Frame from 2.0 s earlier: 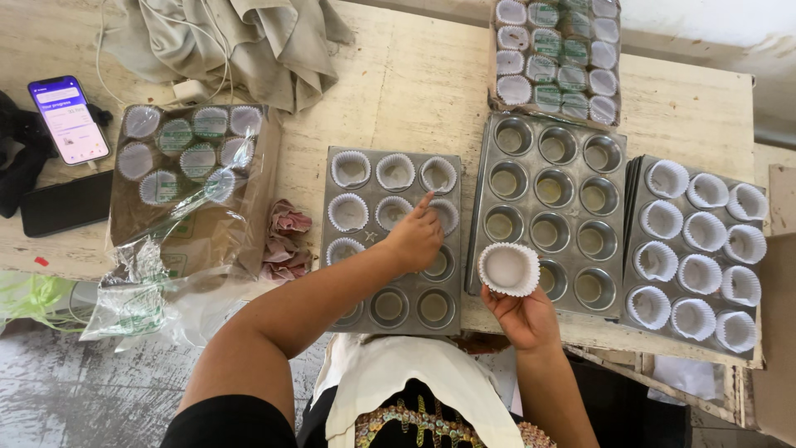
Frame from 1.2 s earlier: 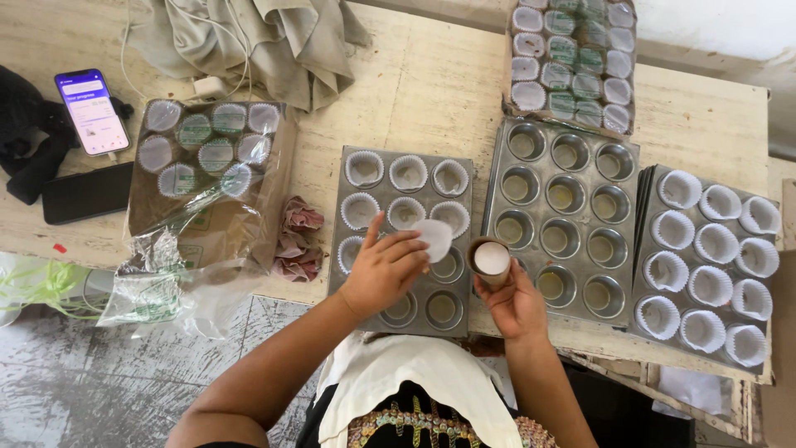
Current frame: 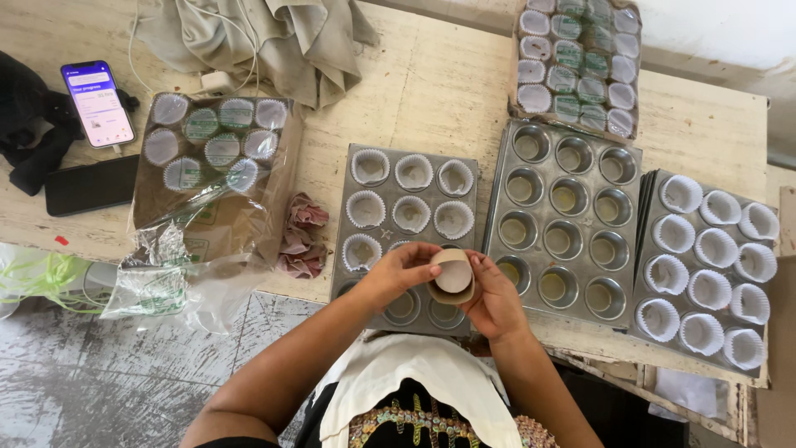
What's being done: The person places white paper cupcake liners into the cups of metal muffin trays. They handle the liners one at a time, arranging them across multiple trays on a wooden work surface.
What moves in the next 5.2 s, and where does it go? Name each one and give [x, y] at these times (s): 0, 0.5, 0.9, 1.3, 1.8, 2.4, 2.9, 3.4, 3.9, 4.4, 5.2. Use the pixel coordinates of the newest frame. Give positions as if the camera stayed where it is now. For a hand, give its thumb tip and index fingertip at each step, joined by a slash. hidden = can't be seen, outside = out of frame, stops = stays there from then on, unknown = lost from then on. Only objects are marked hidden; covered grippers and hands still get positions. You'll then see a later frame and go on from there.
brown cardboard sleeve: [451, 280] [443, 254] [372, 206] [311, 161] stops
stack of white cupcake liners: [453, 274] [420, 243] [300, 220] [337, 234] [537, 268] [540, 283] [468, 285] [460, 296] [448, 316] [433, 315] [514, 333]
left hand: [438, 268]/[438, 249] [440, 293]/[419, 249] [308, 239]/[288, 210] [332, 254]/[318, 225] [441, 278]/[458, 266] [463, 303]/[448, 275] [451, 316]/[471, 304] [363, 309]/[366, 302] [379, 326]/[367, 291] [419, 342]/[433, 332] [408, 324]/[402, 310]
right hand: [480, 258]/[464, 254] [456, 261]/[449, 258] [371, 218]/[378, 205] [351, 227]/[350, 199] [555, 261]/[548, 240] [565, 278]/[547, 254] [484, 277]/[463, 258] [479, 286]/[462, 269] [465, 306]/[450, 286] [449, 300]/[431, 287] [520, 331]/[519, 306]

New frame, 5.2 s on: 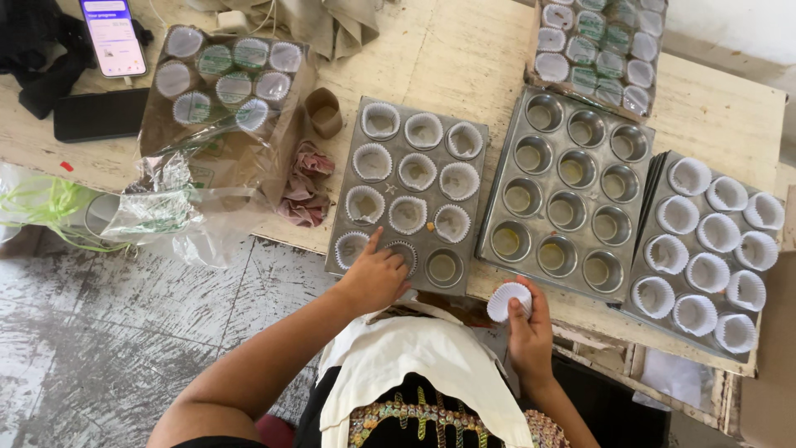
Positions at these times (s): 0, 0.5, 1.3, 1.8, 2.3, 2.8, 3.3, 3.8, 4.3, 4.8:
metal muffin tray: [412, 193] [412, 193] [412, 193] [412, 193] [413, 187] [473, 196] [709, 267] [711, 266] [728, 256] [728, 256]
stack of white cupcake liners: [509, 302] [470, 264] [498, 279] [475, 294] [492, 290] [558, 322] [766, 413] [760, 388] [675, 324] [488, 221]
white paper cupcake liner: [408, 214] [408, 214] [408, 214] [408, 214] [408, 214] [473, 212] [726, 293] [724, 277] stops
white paper cupcake liner: [451, 223] [451, 223] [451, 223] [451, 223] [451, 223] [525, 226] [774, 316] [766, 295] stops
white paper cupcake liner: [352, 250] [352, 250] [352, 250] [352, 250] [352, 250] [396, 255] [636, 313] [672, 301] stops
white paper cupcake liner: [399, 258] [398, 255] [398, 255] [398, 255] [398, 255] [456, 269] [690, 338] [713, 321] stops
white paper cupcake liner: hidden hidden [443, 261] [447, 265] [447, 265] [511, 280] [746, 365] [757, 340] stops
left hand: [403, 288]/[398, 274] [456, 287]/[470, 278] [446, 298]/[438, 277] [334, 223]/[328, 213] [332, 231]/[332, 219] [364, 242]/[367, 222] [605, 294]/[601, 273] [619, 290]/[611, 271] [662, 353]/[693, 337] [471, 247]/[491, 237]
right hand: [515, 300]/[516, 278] [495, 250]/[468, 240] [518, 268]/[501, 257] [479, 275]/[468, 273] [507, 269]/[484, 273] [587, 306]/[546, 293] outside/[767, 385] outside/[758, 364] [694, 307]/[650, 291] [510, 199]/[477, 200]

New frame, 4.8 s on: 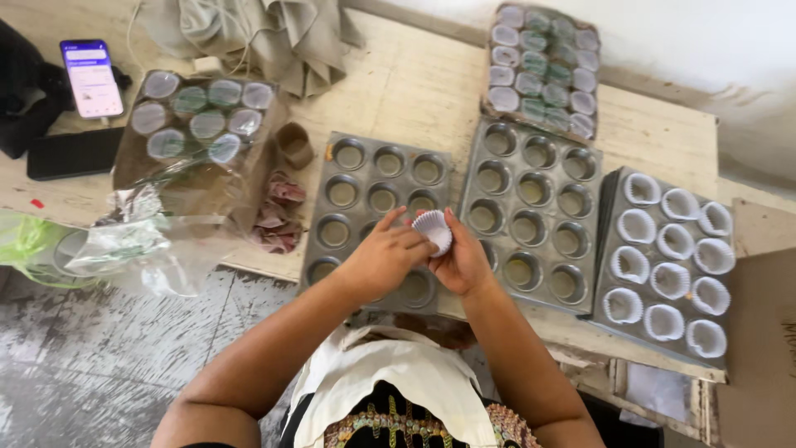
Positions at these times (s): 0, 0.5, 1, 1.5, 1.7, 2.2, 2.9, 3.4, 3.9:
stack of white cupcake liners: [432, 233] [401, 221] [430, 243] [422, 234] [419, 228] [443, 240] [443, 245] [456, 249] [453, 257]
white paper cupcake liner: hidden [368, 188] [342, 151] [339, 142] stops
white paper cupcake liner: hidden hidden hidden hidden hidden hidden hidden [438, 191] [424, 169]
left hand: [416, 257]/[433, 247] [356, 206]/[359, 195] [360, 175]/[351, 169] [397, 220]/[399, 199] [402, 255]/[418, 242] [395, 175]/[396, 170] [429, 271]/[437, 251] [423, 203]/[428, 198] [438, 196]/[425, 178]
right hand: [452, 212]/[423, 214] [419, 198]/[395, 203] [449, 224]/[424, 224] [442, 213]/[416, 217] [440, 213]/[413, 216] [464, 223]/[442, 225] [466, 234]/[441, 233] [480, 232]/[455, 232] [477, 238]/[452, 238]

